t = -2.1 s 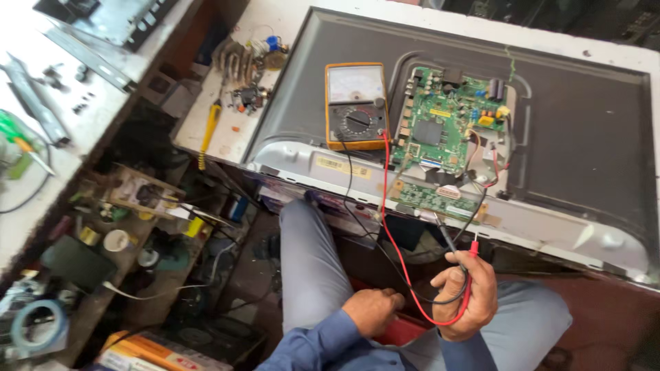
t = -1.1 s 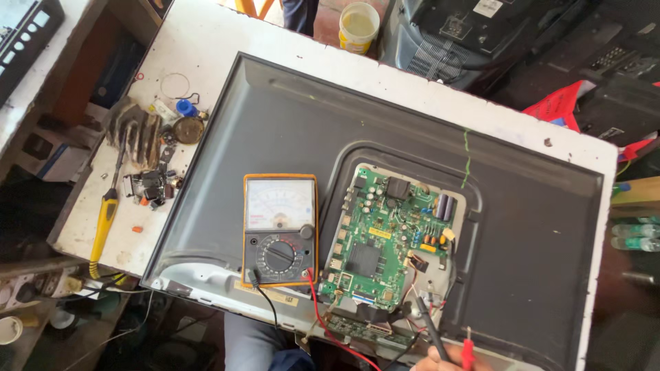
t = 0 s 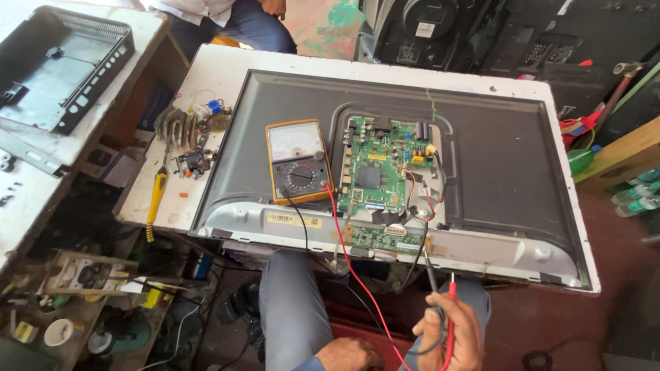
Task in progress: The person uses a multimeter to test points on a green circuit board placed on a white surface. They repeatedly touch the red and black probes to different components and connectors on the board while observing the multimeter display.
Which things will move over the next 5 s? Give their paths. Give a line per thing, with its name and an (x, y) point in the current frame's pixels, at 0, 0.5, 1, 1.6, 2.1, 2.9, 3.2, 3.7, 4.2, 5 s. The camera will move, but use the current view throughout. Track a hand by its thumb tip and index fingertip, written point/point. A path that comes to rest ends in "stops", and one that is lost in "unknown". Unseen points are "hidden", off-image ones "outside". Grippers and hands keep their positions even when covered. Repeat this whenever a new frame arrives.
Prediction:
red multimeter probe: (452, 304) (427, 323) (394, 333) (397, 314) (402, 304) (421, 289) (404, 304) (401, 292) (413, 299) (411, 295)
black multimeter probe: (431, 278) (402, 309) (340, 310) (327, 294) (343, 276) (336, 262) (354, 275) hidden hidden hidden
left hand: (370, 370)/(375, 369) (375, 349)/(362, 343) (348, 308)/(350, 293) (336, 291)/(337, 286) (352, 273)/(349, 259) (345, 258)/(349, 248) (360, 271)/(365, 260) (353, 291)/(355, 277) (359, 308)/(363, 295) (362, 323)/(368, 310)
right hand: (433, 312)/(438, 297) (401, 326)/(409, 318) (366, 338)/(378, 326) (379, 321)/(382, 308) (392, 311)/(398, 294) (413, 289)/(418, 274) (394, 319)/(404, 299) (394, 302)/(398, 288) (405, 306)/(411, 293) (403, 306)/(408, 291)

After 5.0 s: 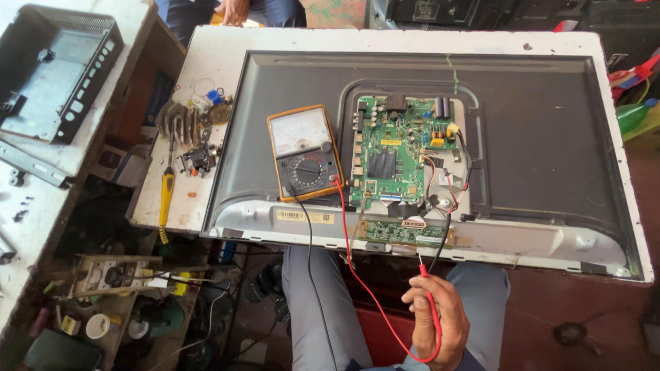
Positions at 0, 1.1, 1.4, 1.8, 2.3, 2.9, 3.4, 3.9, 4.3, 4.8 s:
red multimeter probe: (426, 282) (428, 283) (444, 286) (440, 291) (421, 286) (420, 285) (419, 280) (414, 281) (415, 270) (418, 215)
black multimeter probe: hidden (352, 286) (349, 281) (348, 278) (351, 278) (339, 227) (335, 218) (329, 187) (331, 182) (327, 182)
left hand: (375, 320)/(380, 306) (364, 277)/(356, 261) (362, 276)/(360, 264) (355, 271)/(358, 259) (363, 271)/(364, 260) (348, 225)/(345, 214) (347, 214)/(342, 204) (335, 186)/(337, 176) (335, 182)/(335, 175) (330, 180)/(330, 177)
right hand: (419, 295)/(422, 278) (417, 291)/(417, 274) (428, 293)/(435, 272) (415, 295)/(432, 276) (408, 292)/(412, 271) (413, 288)/(415, 271) (413, 285)/(421, 269) (410, 286)/(415, 271) (413, 273)/(415, 259) (418, 213)/(414, 208)

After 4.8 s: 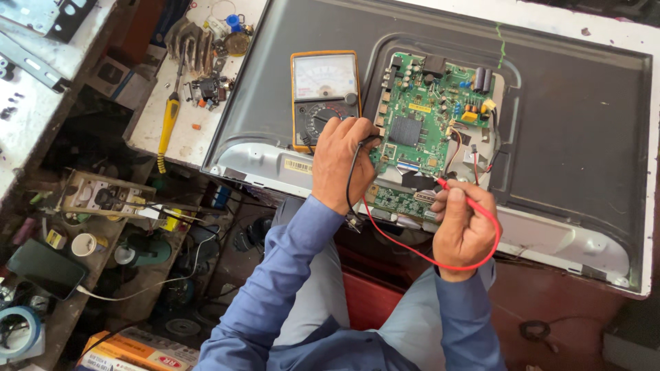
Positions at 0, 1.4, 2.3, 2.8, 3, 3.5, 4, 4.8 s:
red multimeter probe: (457, 193) (445, 168) (442, 169) (442, 169) (443, 169) (442, 170) (466, 231) (389, 290)
black multimeter probe: (368, 140) (367, 139) (367, 140) (368, 140) (368, 139) (368, 140) (364, 144) (355, 256)
left hand: (371, 139)/(373, 135) (369, 139)/(371, 134) (371, 140)/(372, 134) (371, 139)/(373, 135) (371, 139)/(373, 134) (369, 140)/(372, 134) (368, 143)/(370, 139) (352, 277)/(361, 255)
right hand: (458, 191)/(453, 185) (445, 165)/(442, 163) (442, 165)/(438, 163) (442, 166)/(439, 163) (442, 165)/(439, 163) (442, 167)/(440, 164) (462, 236)/(466, 224) (380, 294)/(384, 279)

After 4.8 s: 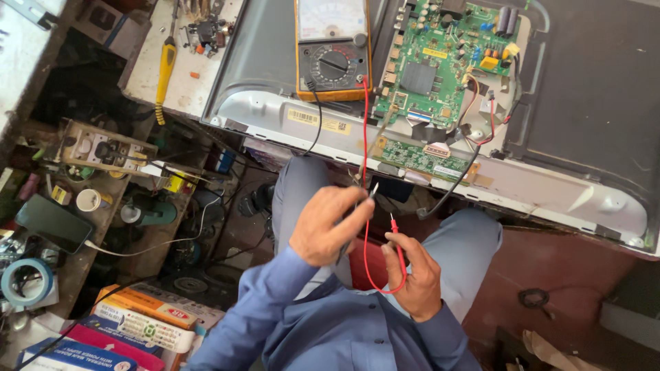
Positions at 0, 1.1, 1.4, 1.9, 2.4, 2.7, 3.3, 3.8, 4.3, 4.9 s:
red multimeter probe: (397, 239) (344, 274) (284, 276) (275, 246) (295, 184) stops
black multimeter probe: (364, 203) (232, 244) (247, 254) (256, 246) hidden hidden hidden hidden hidden hidden
left hand: (360, 225)/(370, 200) (246, 236)/(226, 219) (259, 240)/(271, 219) (268, 239)/(278, 230) (300, 228)/(298, 202) (432, 332)/(464, 300) (346, 219)/(332, 192) (303, 199)/(362, 195) (359, 145)/(346, 131) (377, 62)/(311, 11)
right hand: (386, 247)/(391, 232) (307, 304)/(320, 282) (265, 297)/(257, 281) (292, 247)/(281, 215) (375, 235)/(370, 230) (430, 238)/(374, 246) (376, 266)/(389, 203) (330, 267)/(330, 222) (381, 235)/(383, 225) (383, 237)/(387, 228)

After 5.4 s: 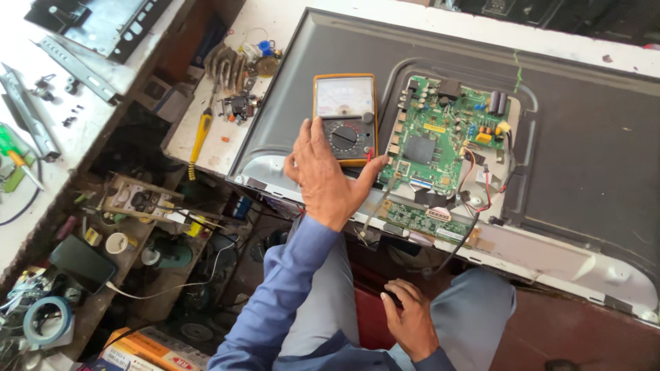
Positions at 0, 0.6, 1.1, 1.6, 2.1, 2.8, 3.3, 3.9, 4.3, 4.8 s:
left hand: (383, 161)/(313, 120) (375, 191)/(380, 168) (379, 192)/(396, 172) (383, 190)/(395, 174) (387, 189)/(398, 174) (364, 273)/(363, 257) (314, 241)/(284, 231) (345, 276)/(329, 261) (388, 288)/(382, 274) (384, 290)/(360, 263)
right hand: (384, 295)/(387, 286) (384, 299)/(388, 288) (384, 298)/(387, 289) (383, 298)/(386, 289) (382, 296)/(385, 286) (410, 288)/(412, 282) (405, 292)/(405, 284) (389, 270)/(393, 261) (395, 267)/(401, 261) (396, 276)/(411, 268)

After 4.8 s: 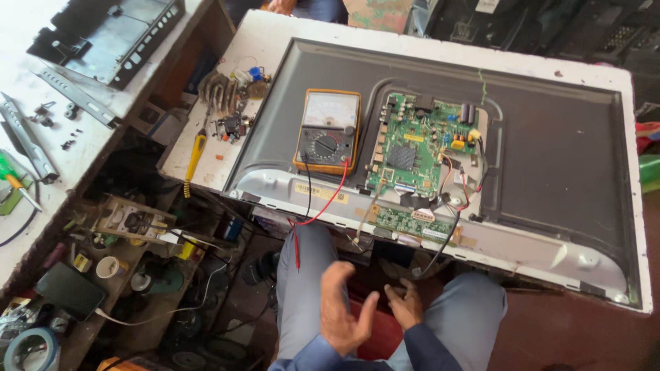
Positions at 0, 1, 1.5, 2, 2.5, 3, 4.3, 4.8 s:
left hand: (372, 292)/(348, 268) (396, 332)/(396, 300) (380, 299)/(362, 266) (380, 302)/(366, 274) (423, 355)/(434, 309) (378, 301)/(379, 287) (363, 273)/(353, 278) (303, 256)/(297, 264)
right hand: (387, 285)/(401, 277) (385, 284)/(403, 274) (384, 282)/(401, 266) (378, 278)/(388, 276) (414, 295)/(378, 282) (387, 305)/(387, 295) (384, 295)/(381, 289) (384, 293)/(381, 289)

